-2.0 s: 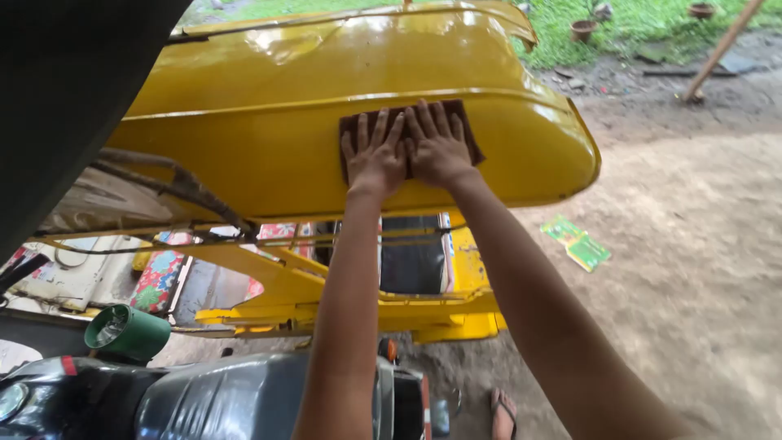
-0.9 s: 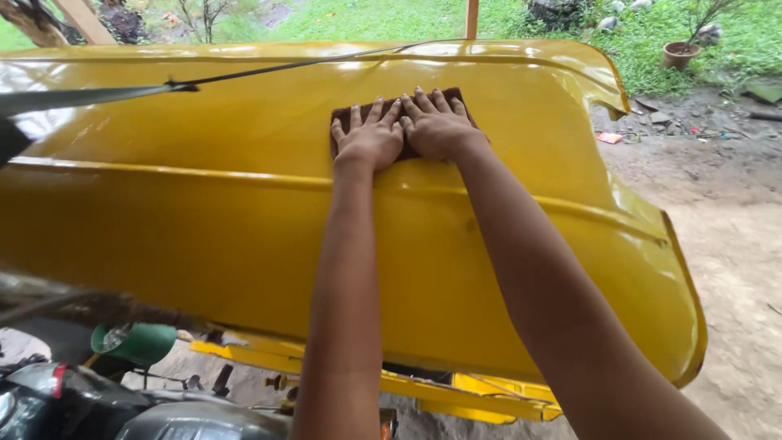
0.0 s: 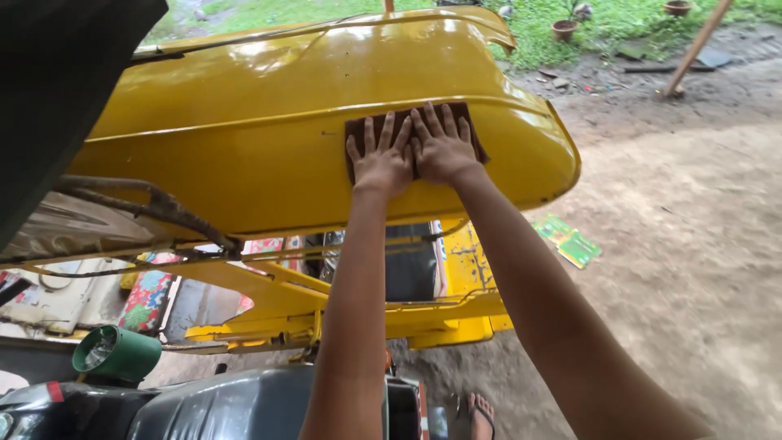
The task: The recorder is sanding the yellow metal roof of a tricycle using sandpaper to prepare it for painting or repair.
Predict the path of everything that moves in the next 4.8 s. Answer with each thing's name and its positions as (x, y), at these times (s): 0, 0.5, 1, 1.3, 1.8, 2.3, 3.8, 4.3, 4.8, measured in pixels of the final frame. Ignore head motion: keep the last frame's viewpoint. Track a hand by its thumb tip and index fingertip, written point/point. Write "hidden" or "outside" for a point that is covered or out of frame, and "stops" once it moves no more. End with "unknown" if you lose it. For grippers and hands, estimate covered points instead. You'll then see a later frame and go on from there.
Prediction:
brown rectangular sanding pad: (413, 143) (410, 116) (377, 43) (374, 30) (413, 60) (457, 130) (459, 42) (478, 96) (488, 140)
left hand: (410, 151)/(409, 118) (407, 117)/(405, 92) (376, 42)/(371, 27) (374, 30)/(370, 15) (414, 57)/(409, 41) (454, 136)/(455, 103) (462, 37)/(456, 23) (482, 96)/(476, 76) (485, 144)/(485, 112)
right hand: (411, 141)/(415, 110) (412, 116)/(412, 87) (378, 42)/(376, 27) (377, 25)/(372, 13) (417, 56)/(413, 40) (459, 128)/(462, 99) (462, 36)/(460, 21) (482, 93)/(480, 73) (488, 138)/(491, 106)

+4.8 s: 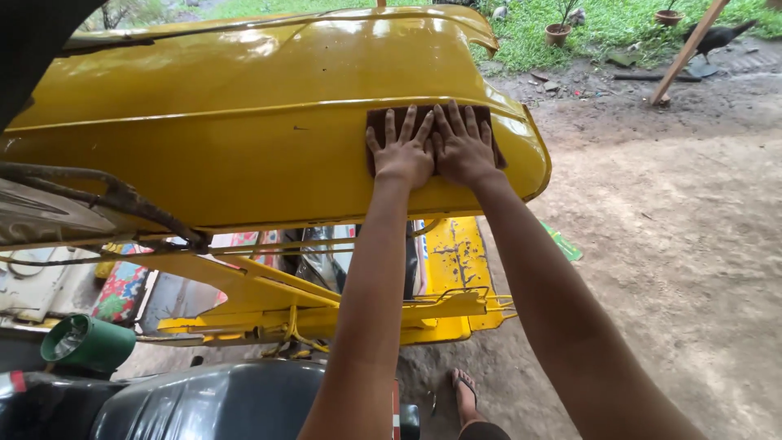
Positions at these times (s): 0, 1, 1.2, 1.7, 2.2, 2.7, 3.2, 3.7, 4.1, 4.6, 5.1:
brown rectangular sanding pad: (433, 139) (425, 38) (428, 38) (429, 81) (400, 161) (388, 153) (371, 77) (360, 46) (366, 71) (361, 140) (390, 158)
left hand: (428, 144)/(430, 112) (427, 32)/(425, 17) (431, 32)/(427, 16) (431, 80)/(428, 61) (395, 173)/(396, 137) (383, 164)/(384, 130) (368, 78)/(365, 58) (358, 46)/(354, 30) (363, 73)/(359, 54) (357, 149)/(353, 118) (384, 170)/(387, 131)
right hand: (432, 137)/(438, 105) (431, 41)/(426, 25) (433, 38)/(430, 23) (436, 84)/(433, 65) (398, 162)/(402, 126) (386, 152)/(389, 119) (372, 74)/(370, 55) (361, 47)/(356, 32) (366, 74)/(362, 55) (359, 137)/(358, 107) (392, 157)/(396, 123)

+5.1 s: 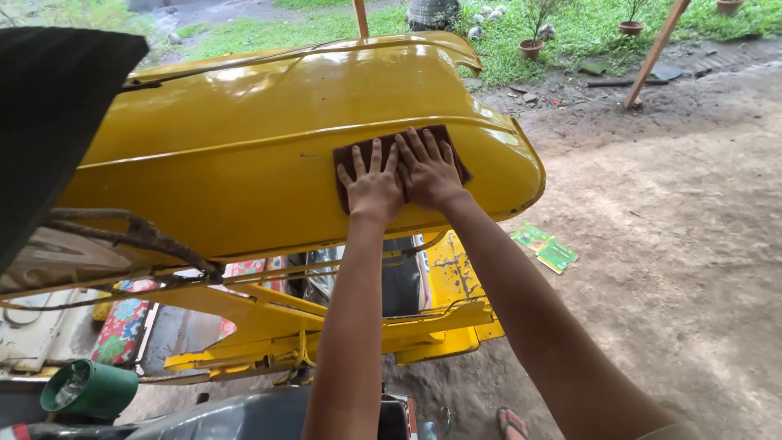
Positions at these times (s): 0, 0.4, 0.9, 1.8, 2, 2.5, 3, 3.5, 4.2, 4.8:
brown rectangular sanding pad: (398, 167) (419, 128) (414, 92) (403, 49) (401, 43) (408, 42) (445, 51) (422, 46) (331, 74) (398, 94)
left hand: (393, 179)/(394, 142) (420, 126)/(412, 103) (419, 90)/(408, 74) (408, 49)/(395, 34) (407, 37)/(394, 25) (413, 35)/(400, 25) (457, 44)/(444, 30) (431, 39)/(413, 29) (337, 69)/(313, 68) (410, 91)/(383, 88)
right hand: (399, 167)/(400, 135) (422, 126)/(419, 102) (419, 89)/(412, 72) (408, 50)/(397, 41) (406, 42)/(395, 36) (411, 35)/(399, 27) (447, 50)/(438, 36) (423, 44)/(410, 30) (335, 72)/(310, 67) (401, 92)/(374, 88)

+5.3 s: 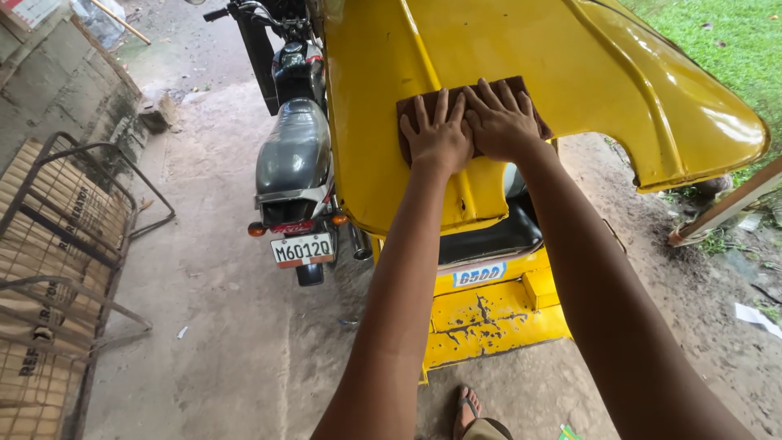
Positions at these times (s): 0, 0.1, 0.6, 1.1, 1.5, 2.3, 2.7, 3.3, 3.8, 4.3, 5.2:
brown rectangular sanding pad: (469, 120) (468, 119) (447, 72) (455, 11) (512, 5) (478, 95) (472, 88) (456, 15) (445, 7) (428, 53) (424, 139)
left hand: (465, 128)/(462, 93) (465, 126)/(461, 93) (444, 76)/(439, 50) (453, 10)/outside (513, 2)/outside (473, 104)/(471, 72) (468, 96)/(466, 64) (453, 14)/outside (443, 13)/outside (423, 60)/(419, 37) (423, 146)/(418, 113)
right hand: (470, 119)/(466, 89) (470, 115)/(467, 86) (450, 74)/(442, 58) (458, 17)/(450, 7) (516, 21)/(508, 6) (478, 103)/(474, 77) (474, 95)/(471, 70) (456, 24)/(451, 12) (446, 7)/outside (427, 52)/(424, 33) (425, 137)/(425, 104)

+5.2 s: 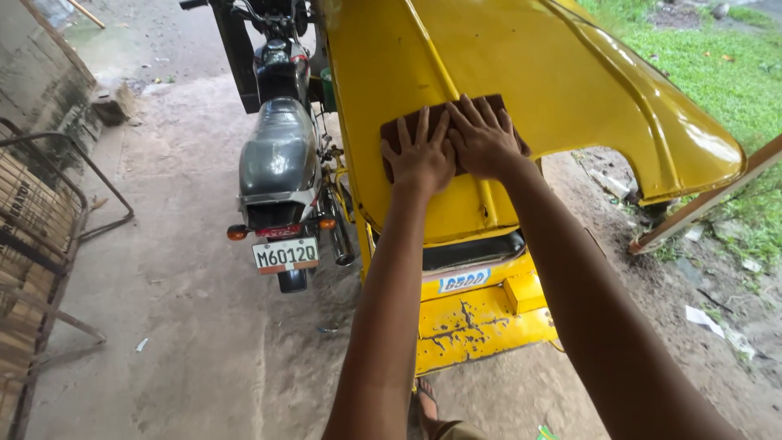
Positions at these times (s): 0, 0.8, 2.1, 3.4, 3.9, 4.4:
brown rectangular sanding pad: (450, 138) (407, 51) (416, 104) (457, 43) (441, 51) (399, 98)
left hand: (451, 145)/(446, 111) (403, 52)/(399, 32) (408, 103)/(422, 80) (446, 38)/(462, 23) (430, 45)/(448, 31) (387, 93)/(412, 77)
right hand: (451, 136)/(451, 102) (408, 59)/(403, 52) (413, 96)/(433, 76) (457, 45)/(472, 28) (440, 49)/(459, 34) (398, 92)/(427, 81)

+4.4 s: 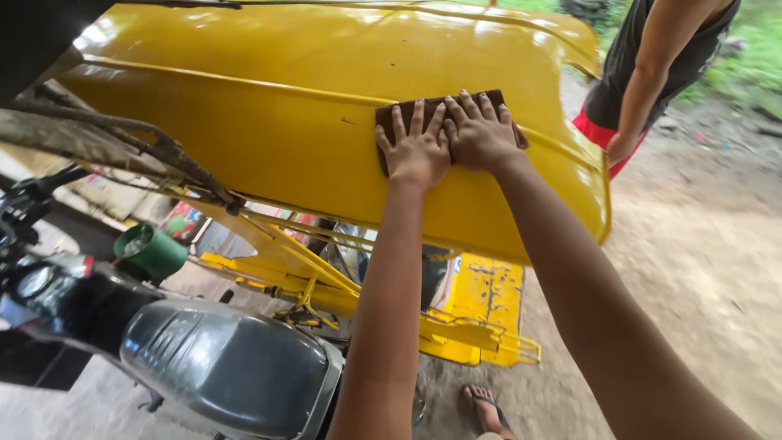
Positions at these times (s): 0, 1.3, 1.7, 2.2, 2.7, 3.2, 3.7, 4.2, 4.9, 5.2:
brown rectangular sanding pad: (447, 131) (456, 48) (454, 38) (465, 97) (494, 178) (505, 164) (521, 81) (523, 55) (523, 148) (513, 194)
left hand: (444, 134)/(441, 104) (455, 48)/(454, 28) (456, 37)/(453, 17) (464, 98)/(467, 73) (486, 187)/(501, 149) (507, 165)/(517, 136) (525, 80)/(531, 57) (527, 52)/(530, 32) (509, 159)/(530, 119) (512, 200)/(518, 163)
right hand: (448, 125)/(450, 97) (459, 50)/(456, 32) (458, 33)/(456, 16) (469, 98)/(470, 74) (496, 174)/(513, 138) (513, 156)/(529, 125) (528, 87)/(527, 70) (530, 50)/(536, 31) (488, 179)/(490, 151) (394, 415)/(363, 368)

